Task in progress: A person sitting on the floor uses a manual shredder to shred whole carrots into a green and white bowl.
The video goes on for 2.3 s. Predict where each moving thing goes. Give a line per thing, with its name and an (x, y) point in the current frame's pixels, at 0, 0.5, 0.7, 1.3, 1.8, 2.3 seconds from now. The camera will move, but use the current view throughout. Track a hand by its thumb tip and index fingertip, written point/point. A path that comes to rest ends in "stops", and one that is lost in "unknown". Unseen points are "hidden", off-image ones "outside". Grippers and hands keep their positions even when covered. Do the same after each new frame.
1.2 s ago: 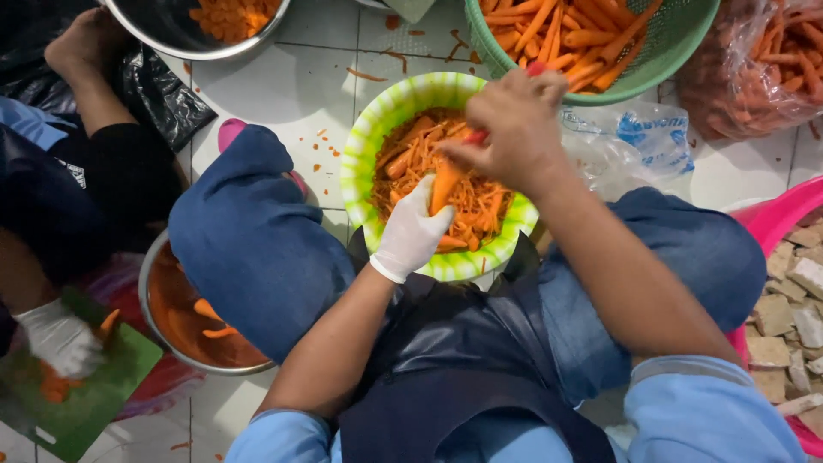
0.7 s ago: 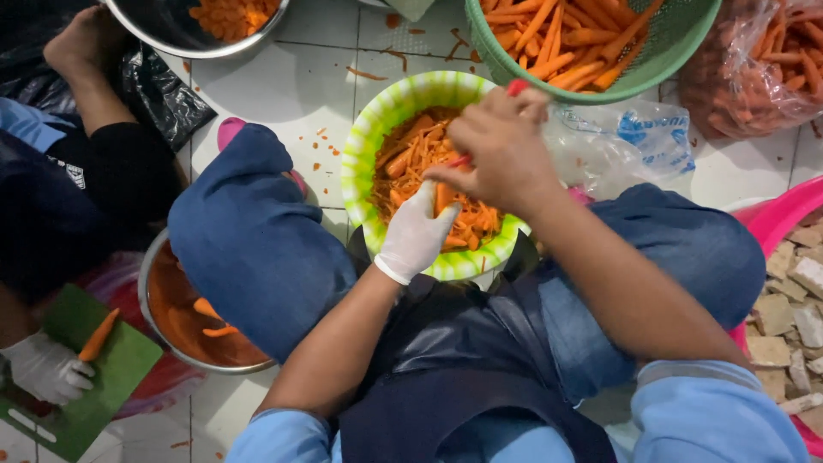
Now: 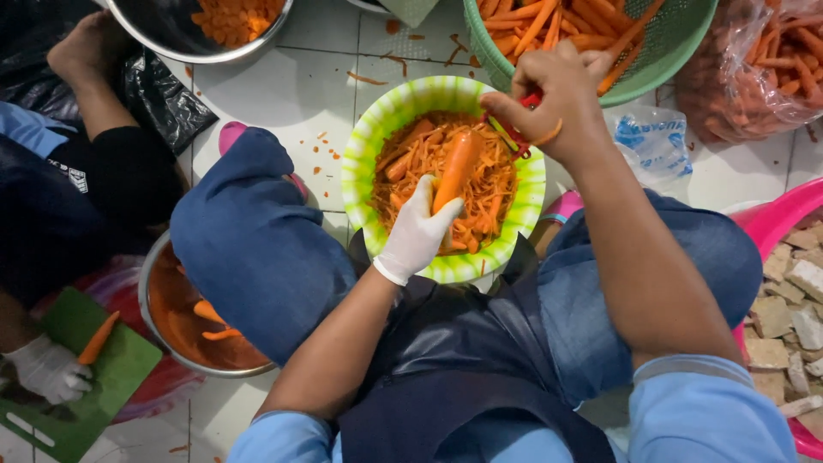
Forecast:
red handheld peeler: (517, 118) (483, 128) (528, 90) (511, 101) (489, 129) (514, 119)
right hand: (482, 104)/(525, 108) (426, 162)/(472, 145) (472, 102)/(519, 94) (453, 112)/(503, 104) (431, 152)/(477, 140) (462, 112)/(510, 112)

